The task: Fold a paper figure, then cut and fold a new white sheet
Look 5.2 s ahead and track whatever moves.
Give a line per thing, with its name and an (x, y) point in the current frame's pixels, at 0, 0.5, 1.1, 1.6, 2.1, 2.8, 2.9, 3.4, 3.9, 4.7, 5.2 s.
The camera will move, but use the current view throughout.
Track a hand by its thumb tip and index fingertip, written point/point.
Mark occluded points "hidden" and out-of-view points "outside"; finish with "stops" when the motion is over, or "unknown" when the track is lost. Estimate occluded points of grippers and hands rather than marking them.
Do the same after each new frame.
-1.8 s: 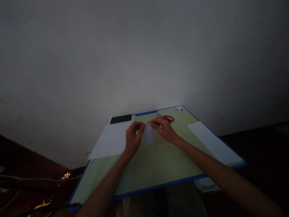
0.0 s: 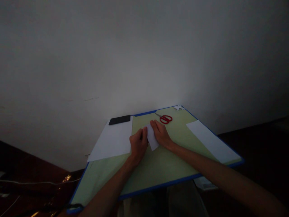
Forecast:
folded white paper: (152, 137) (152, 134) (152, 129) (153, 127) (153, 126) (151, 127) (149, 127) (148, 131) (148, 130) (144, 129) (147, 127)
left hand: (146, 128)/(146, 139) (152, 132)/(149, 143) (154, 132)/(151, 143) (154, 132)/(152, 142) (152, 131)/(149, 142) (150, 130)/(149, 127) (148, 129)/(147, 126) (145, 127)/(141, 122) (144, 126)/(140, 123) (141, 126)/(142, 123) (137, 126)/(137, 124)
right hand: (151, 121)/(153, 129) (154, 118)/(154, 126) (154, 119)/(155, 128) (154, 119)/(157, 127) (153, 119)/(155, 120) (149, 123)/(147, 122) (150, 124)/(147, 123) (151, 129)/(149, 118) (145, 135)/(153, 116) (148, 128)/(151, 117) (156, 121)/(155, 120)

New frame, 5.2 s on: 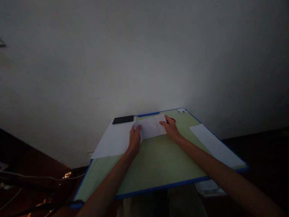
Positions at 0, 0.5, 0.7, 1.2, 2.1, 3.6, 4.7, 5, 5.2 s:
folded white paper: (151, 127) (151, 129) (151, 130) (153, 132) (152, 127) (151, 133) (146, 133) stops
left hand: (141, 126)/(141, 123) (148, 125)/(144, 123) (150, 127)/(145, 124) (151, 127)/(151, 124) (154, 129)/(148, 120) (145, 125)/(146, 131) (141, 124)/(143, 129) stops
right hand: (161, 122)/(159, 120) (155, 123)/(155, 117) (153, 125)/(153, 118) (154, 129)/(152, 121) (155, 128)/(153, 119) (153, 122)/(154, 130) (149, 122)/(149, 128) stops

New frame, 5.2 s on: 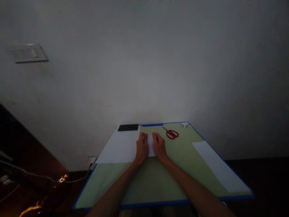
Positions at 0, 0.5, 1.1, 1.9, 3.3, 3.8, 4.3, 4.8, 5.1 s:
folded white paper: (151, 145) (152, 143) (151, 143) (149, 138) (153, 138) (155, 138) (157, 138) stops
left hand: (146, 135)/(148, 138) (149, 136)/(149, 143) (147, 134)/(147, 140) (146, 135)/(143, 134) (145, 137)/(149, 133) (141, 132)/(145, 129) (152, 138)/(156, 138) (151, 137)/(150, 138) (155, 139)/(152, 138)
right hand: (154, 134)/(153, 140) (157, 132)/(155, 138) (153, 134)/(152, 137) (154, 137)/(150, 132) (159, 133)/(156, 130) (161, 131)/(160, 128) (158, 132)/(157, 129) (164, 128)/(162, 130) (160, 130)/(161, 129)

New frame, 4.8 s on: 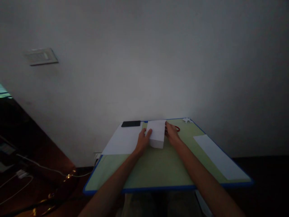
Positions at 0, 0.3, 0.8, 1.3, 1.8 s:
left hand: (152, 129)/(151, 131) (155, 131)/(153, 131) (160, 138)/(152, 131) (153, 133)/(149, 132) (155, 134)/(153, 131)
right hand: (165, 121)/(163, 124) (161, 123)/(162, 123) (162, 127)/(162, 125) (157, 131)/(157, 127) (157, 130)/(157, 126)

